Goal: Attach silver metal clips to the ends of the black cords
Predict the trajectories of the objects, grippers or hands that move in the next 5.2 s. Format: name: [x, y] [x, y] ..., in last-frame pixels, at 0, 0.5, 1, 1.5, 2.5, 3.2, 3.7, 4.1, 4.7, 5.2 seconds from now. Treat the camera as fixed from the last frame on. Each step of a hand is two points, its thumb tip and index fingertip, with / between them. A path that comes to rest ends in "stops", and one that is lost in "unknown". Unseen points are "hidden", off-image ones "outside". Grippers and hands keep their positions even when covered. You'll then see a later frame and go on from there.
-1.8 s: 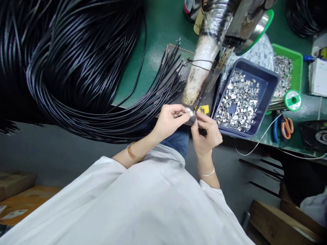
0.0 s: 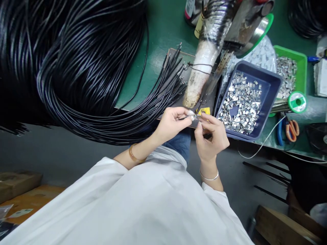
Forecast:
black cord: [182, 118] [183, 116] [182, 116] [182, 117] [182, 119] [182, 119] [181, 120] [181, 124] [179, 127] [178, 121]
small silver metal clip: [196, 117] [197, 115] [196, 115] [196, 116] [195, 116] [195, 114] [194, 116] [193, 121] [192, 123] [195, 120]
left hand: [196, 119]/[195, 118] [197, 121]/[195, 118] [199, 120]/[194, 117] [197, 119]/[193, 118] [194, 120]/[191, 122] [195, 118]/[193, 120] [191, 120]/[193, 120] [191, 127]/[196, 126] [189, 129]/[194, 129] [193, 122]/[193, 123]
right hand: [198, 125]/[199, 125] [198, 124]/[199, 123] [198, 124]/[198, 123] [198, 124]/[199, 124] [197, 123]/[198, 123] [197, 121]/[197, 121] [196, 123]/[197, 124] [193, 127]/[194, 125] [193, 126]/[194, 126] [210, 126]/[214, 122]

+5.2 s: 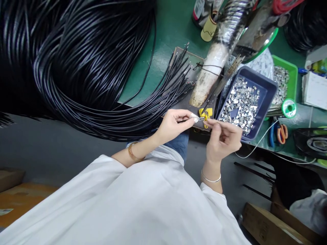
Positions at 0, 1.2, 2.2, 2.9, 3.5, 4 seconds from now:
black cord: hidden hidden [169, 98] [200, 149] [187, 125] [194, 127]
small silver metal clip: hidden hidden hidden [214, 153] [201, 123] [202, 125]
thin piece of solder wire: hidden [206, 120] [236, 104] [246, 95] [208, 112] hidden
left hand: [199, 121]/[198, 122] [201, 117]/[201, 116] [171, 97]/[172, 91] [207, 159]/[207, 154] [203, 127]/[197, 128] [198, 128]/[198, 128]
right hand: [215, 126]/[219, 122] [203, 124]/[205, 125] [238, 125]/[241, 127] [243, 116]/[247, 118] [202, 125]/[201, 123] [204, 127]/[203, 126]

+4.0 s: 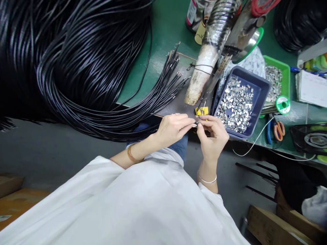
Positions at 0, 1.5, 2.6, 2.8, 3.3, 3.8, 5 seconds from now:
black cord: [190, 125] [184, 124] [182, 116] stops
small silver metal clip: [198, 122] [196, 124] [196, 116] [197, 115] stops
left hand: [194, 125]/[194, 126] [199, 130]/[192, 131] [197, 119]/[194, 119] [195, 117]/[194, 117] stops

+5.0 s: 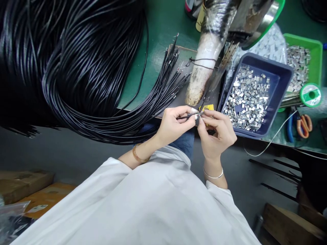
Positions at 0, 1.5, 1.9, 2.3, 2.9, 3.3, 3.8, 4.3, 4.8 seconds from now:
black cord: [185, 116] [186, 116] [184, 116] [185, 122] [184, 125] [184, 128] [184, 119] stops
small silver metal clip: [200, 114] [200, 113] [199, 113] [200, 120] [199, 124] [200, 127] [200, 116] stops
left hand: [197, 119]/[197, 117] [196, 117]/[196, 118] [195, 117]/[195, 119] [196, 124]/[193, 127] [196, 128]/[195, 127] [193, 131]/[197, 131] [197, 119]/[196, 120] [196, 117]/[196, 118] [197, 117]/[197, 118]
right hand: [201, 121]/[202, 120] [200, 121]/[200, 119] [199, 121]/[200, 121] [204, 122]/[204, 121] [202, 124]/[204, 126] [201, 124]/[204, 126] [217, 124]/[222, 121] [201, 120]/[204, 120] [202, 122]/[204, 123]

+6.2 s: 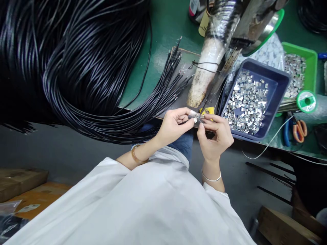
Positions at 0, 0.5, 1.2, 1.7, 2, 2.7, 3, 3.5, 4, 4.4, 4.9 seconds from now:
black cord: [185, 120] [183, 144] hidden hidden hidden hidden hidden hidden hidden hidden hidden
black cord: hidden hidden hidden [169, 118] [174, 119] [181, 130] [187, 126] [188, 128] [187, 129] [183, 128] [184, 121]
small silver metal clip: [199, 118] [195, 148] hidden hidden hidden hidden hidden hidden hidden hidden hidden
small silver metal clip: hidden hidden hidden [176, 112] [182, 116] [195, 121] [201, 123] [201, 125] [200, 127] [198, 126] [199, 122]
thin piece of solder wire: hidden hidden hidden [240, 106] [232, 115] hidden hidden hidden hidden hidden hidden
left hand: [197, 120]/[196, 119] [188, 146]/[191, 147] [154, 84]/[152, 87] [170, 97]/[165, 88] [176, 120]/[174, 122] [195, 131]/[188, 133] [202, 128]/[197, 130] [199, 129]/[199, 129] [198, 129]/[199, 130] [199, 128]/[194, 134] [201, 123]/[197, 124]

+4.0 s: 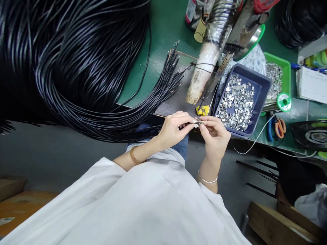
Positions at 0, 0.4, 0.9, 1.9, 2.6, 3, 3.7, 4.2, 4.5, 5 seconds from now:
black cord: [186, 124] [184, 123] [184, 116] [186, 111] [186, 111] [186, 112] [184, 115] [183, 120] [182, 114] [186, 112]
small silver metal clip: [198, 122] [197, 121] [197, 117] [198, 111] [198, 112] [198, 111] [198, 116] [196, 121] [197, 114] [199, 112]
left hand: [197, 125]/[197, 126] [197, 123]/[193, 129] [199, 118]/[195, 119] [199, 113]/[197, 112] [198, 115]/[198, 114] [197, 115]/[197, 115] [195, 119]/[194, 120] [199, 123]/[196, 124] [198, 117]/[195, 118] [198, 113]/[196, 115]
right hand: [200, 125]/[200, 123] [200, 124]/[200, 124] [201, 124]/[201, 122] [199, 119]/[200, 118] [199, 118]/[200, 117] [199, 118]/[200, 117] [205, 119]/[204, 117] [200, 121]/[199, 121] [221, 122]/[227, 117] [200, 116]/[201, 117]

